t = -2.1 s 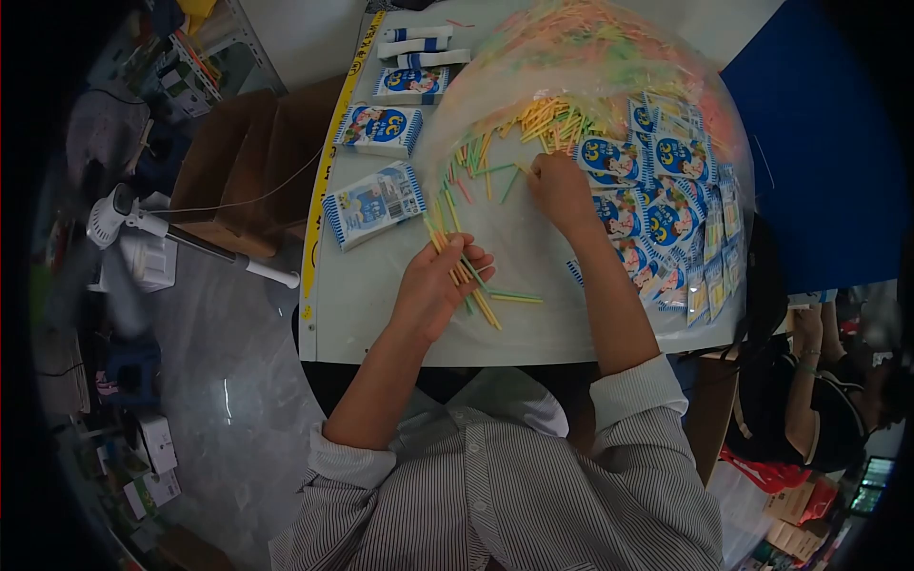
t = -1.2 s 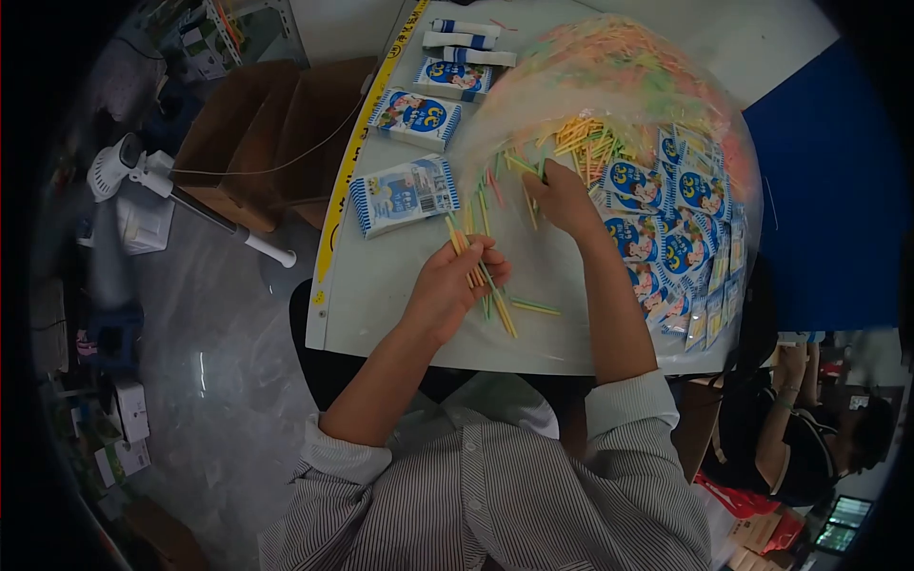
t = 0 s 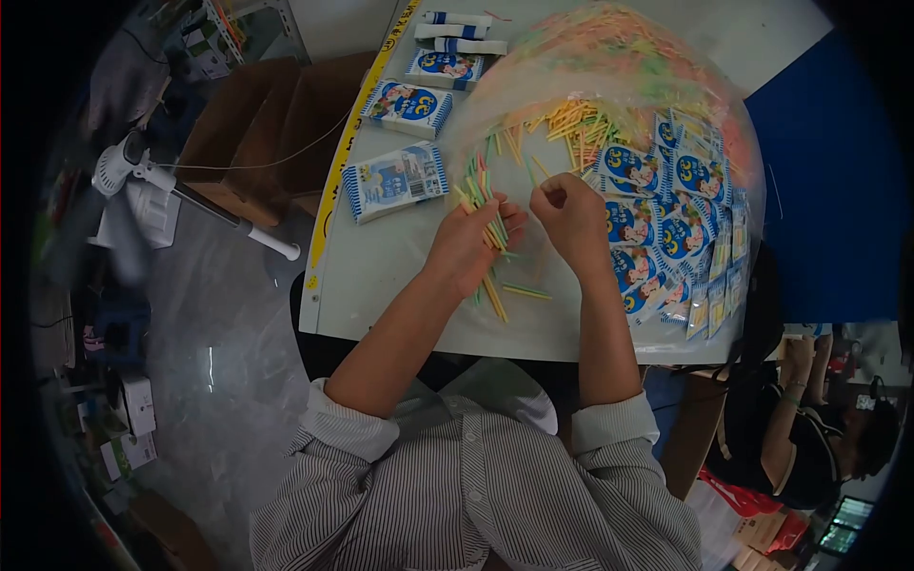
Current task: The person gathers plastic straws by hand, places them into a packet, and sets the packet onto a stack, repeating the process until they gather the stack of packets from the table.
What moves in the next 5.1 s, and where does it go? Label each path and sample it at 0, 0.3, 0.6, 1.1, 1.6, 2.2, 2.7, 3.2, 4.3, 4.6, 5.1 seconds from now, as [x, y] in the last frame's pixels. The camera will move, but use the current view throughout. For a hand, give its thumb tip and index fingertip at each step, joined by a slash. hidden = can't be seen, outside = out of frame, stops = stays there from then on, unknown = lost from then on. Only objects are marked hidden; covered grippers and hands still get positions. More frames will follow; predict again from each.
bunch of colorful plastic straws: [487, 218] [495, 213] [504, 192] [523, 231] [473, 209] [509, 279] [491, 276] [483, 277] [472, 272] [467, 216] [466, 229]
left hand: [492, 197]/[504, 197] [500, 194]/[511, 192] [516, 180]/[525, 174] [536, 214]/[551, 213] [494, 201]/[506, 194] [519, 277]/[532, 279] [504, 280]/[517, 282] [493, 284]/[505, 287] [479, 271]/[491, 278] [478, 213]/[491, 221] [481, 223]/[490, 236]
right hand: [536, 191]/[547, 196] [522, 220]/[524, 210] [532, 229]/[539, 197] [546, 196]/[513, 189] [558, 216]/[508, 196] [554, 217]/[507, 222] [512, 268]/[515, 261] [512, 268]/[513, 256] [523, 248]/[520, 226] [522, 221]/[511, 205] [814, 378]/[901, 241]

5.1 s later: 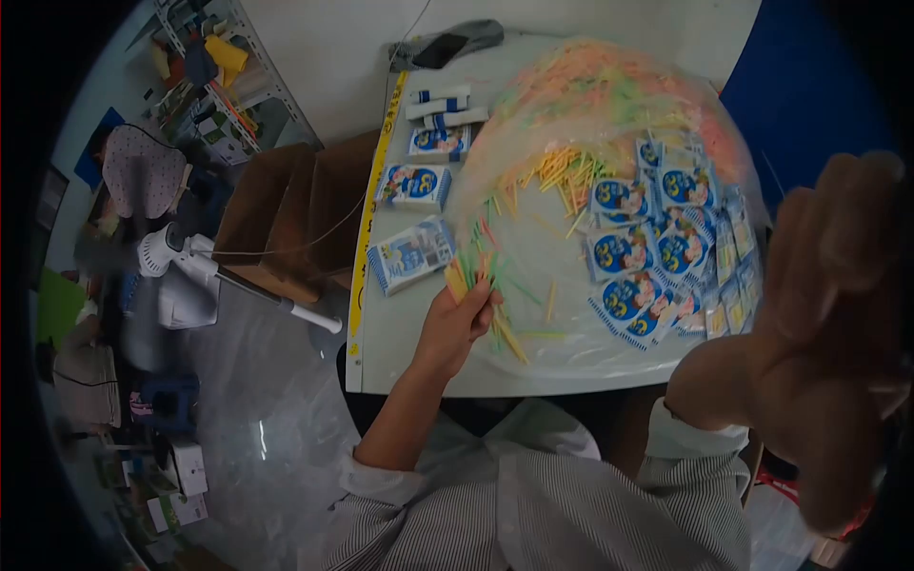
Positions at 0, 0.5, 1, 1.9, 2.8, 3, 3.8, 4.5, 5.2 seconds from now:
bunch of colorful plastic straws: [471, 288] [446, 283] [449, 284] [461, 281] [469, 308] [473, 312] [474, 325] stops
left hand: [483, 280]/[492, 291] [457, 279]/[468, 279] [467, 270]/[474, 268] [471, 283]/[482, 287] [477, 307]/[491, 310] [485, 316]/[496, 322] [488, 325]/[496, 333] [470, 316]/[481, 322] [482, 321]/[491, 324]
right hand: [728, 350]/[798, 179] [808, 432]/[852, 386] [720, 524]/[725, 543] [532, 278]/[518, 270] [490, 301]/[488, 284] [491, 300]/[485, 281] [486, 308]/[484, 306] [493, 318]/[500, 297] [494, 310]/[497, 305]

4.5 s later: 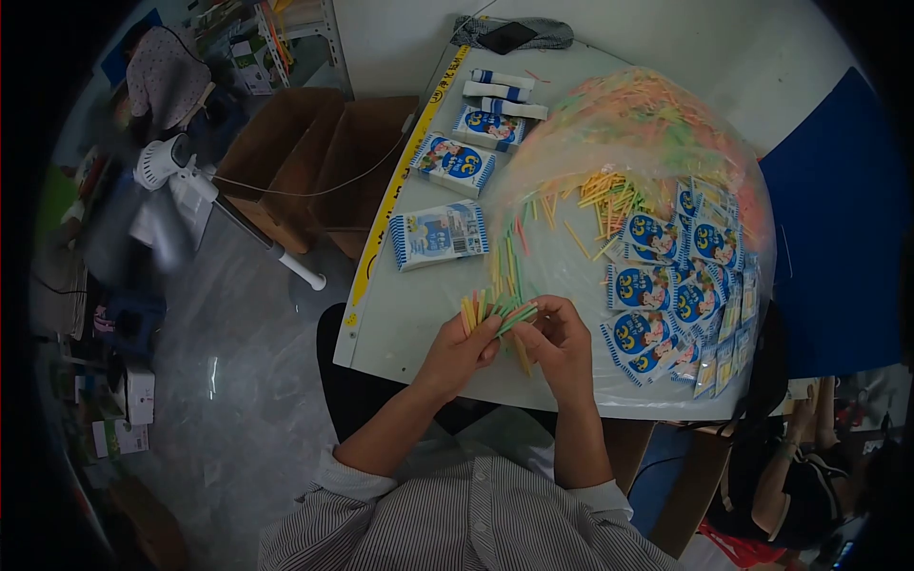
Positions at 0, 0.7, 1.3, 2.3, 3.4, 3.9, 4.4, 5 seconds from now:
bunch of colorful plastic straws: [494, 317] [497, 322] [495, 324] [499, 329] [496, 336] [495, 336] [497, 339] [508, 359]
left hand: [494, 317]/[503, 325] [504, 325]/[511, 329] [502, 323]/[511, 326] [508, 331]/[517, 336] [511, 338]/[519, 346] [510, 338]/[520, 347] [510, 339]/[518, 349] [508, 365]/[517, 376]
right hand: [521, 325]/[531, 305] [521, 317]/[525, 312] [519, 318]/[523, 305] [516, 322]/[514, 306] [510, 327]/[507, 316] [506, 328]/[503, 310] [506, 328]/[505, 326] [501, 353]/[495, 346]

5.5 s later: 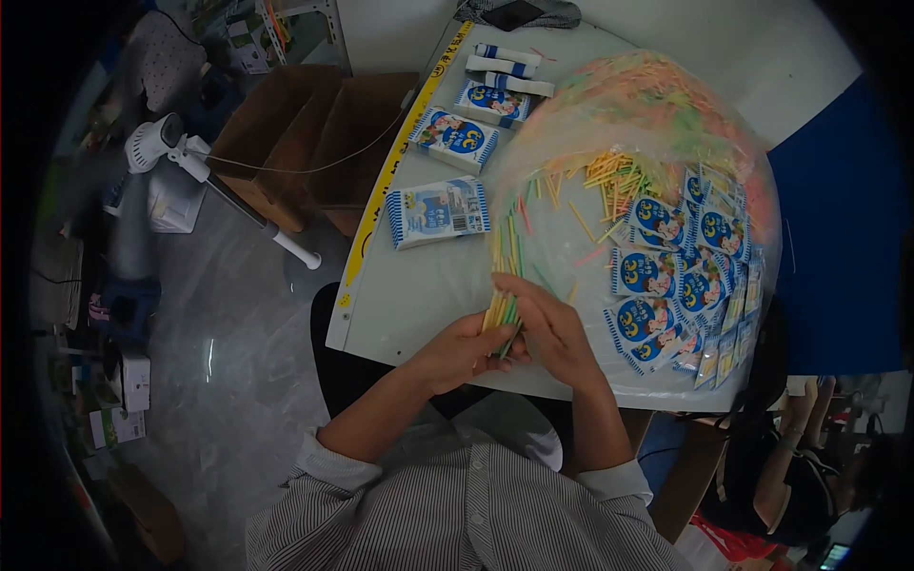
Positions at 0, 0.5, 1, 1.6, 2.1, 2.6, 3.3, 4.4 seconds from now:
bunch of colorful plastic straws: [503, 318] [516, 329] [575, 273] [582, 283] [550, 308] [589, 263] [575, 267] [555, 304]
blue and white straw packet: [438, 210] [438, 210] [438, 210] [447, 200] [440, 202] [467, 256] [480, 296] [494, 280]
left hand: [510, 323]/[522, 332] [513, 353]/[526, 354] [460, 273]/[458, 246] [445, 231]/[450, 214] [427, 211]/[424, 208] [444, 238]/[439, 233] [460, 272]/[458, 267] [488, 318]/[483, 297]
right hand: [526, 301]/[516, 277] [502, 327]/[479, 337] [563, 261]/[556, 270] [568, 263]/[568, 297] [542, 279]/[534, 307] [592, 232]/[569, 250] [541, 257]/[533, 249] [519, 301]/[528, 305]

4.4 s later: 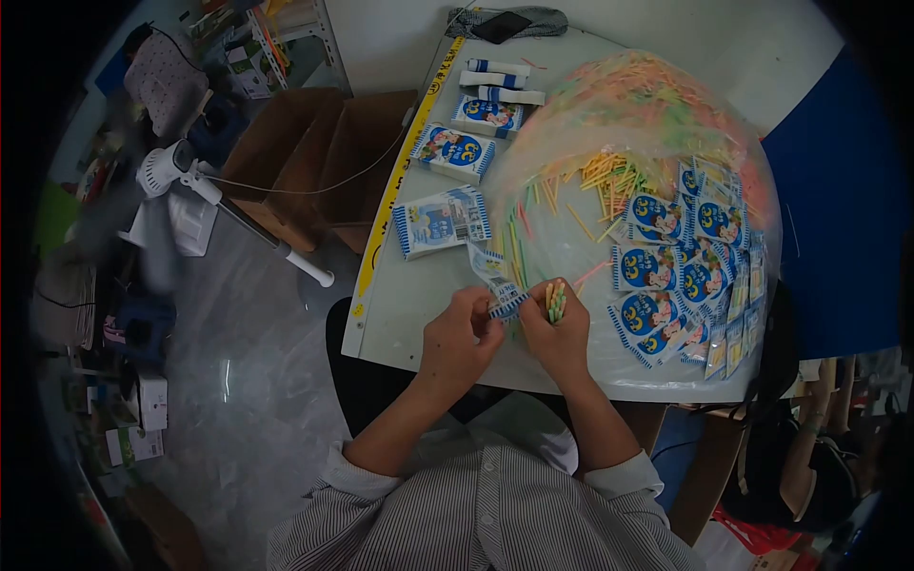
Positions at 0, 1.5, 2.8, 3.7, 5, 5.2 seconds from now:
blue and white straw packet: [496, 281] [507, 293] [763, 262] hidden hidden hidden
small bunch of colorful plastic straws: hidden hidden hidden hidden [506, 297] [479, 288]
left hand: [492, 317]/[486, 298] [493, 279]/[492, 284] [501, 303]/[507, 310] [495, 311]/[498, 311] [506, 287]/[524, 288] [473, 272]/[496, 271]
right hand: [521, 300]/[530, 304] [537, 305]/[541, 259] [746, 260]/[743, 250] [599, 279]/[592, 272] [511, 297]/[513, 282] [515, 296]/[508, 280]

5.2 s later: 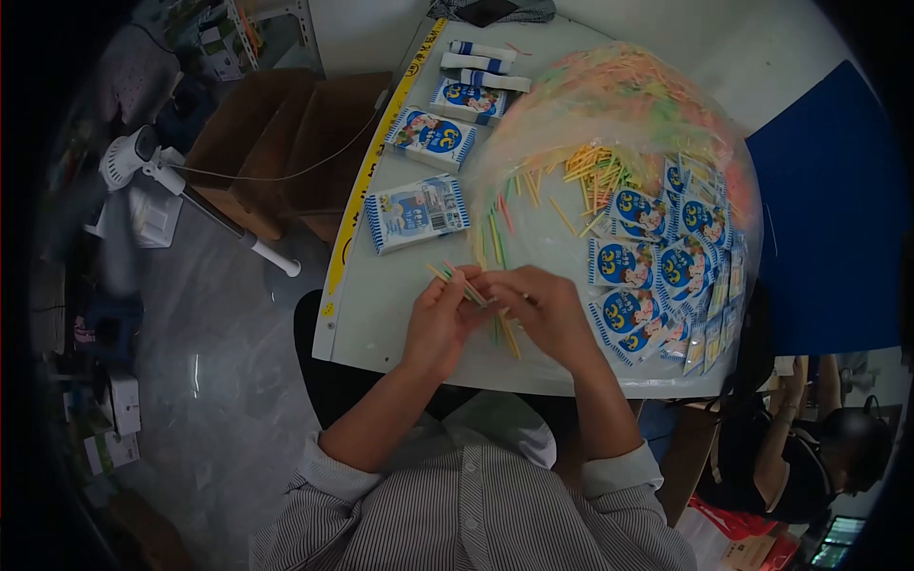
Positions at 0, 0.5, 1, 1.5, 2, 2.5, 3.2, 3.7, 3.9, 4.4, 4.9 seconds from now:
small bunch of colorful plastic straws: [460, 287] [441, 295] [448, 297] [444, 296] [494, 274] [493, 289] [472, 274] [505, 277] [504, 283] [490, 282] [487, 307]
left hand: [453, 270]/[478, 269] [435, 281]/[459, 283] [442, 282]/[467, 287] [442, 284]/[465, 289] [492, 260]/[513, 262] [495, 281]/[508, 290] [475, 261]/[493, 260] [507, 265]/[521, 264] [511, 274]/[526, 269] [496, 267]/[511, 267] [497, 292]/[512, 294]
right hand: [499, 297]/[491, 279] [482, 234]/[477, 210] [518, 283]/[521, 268] [494, 271]/[509, 267] [507, 266]/[506, 264] [505, 268]/[499, 258] [512, 232]/[517, 239] [521, 270]/[520, 260] [521, 273]/[522, 261] [537, 258]/[545, 254] [528, 238]/[533, 235]

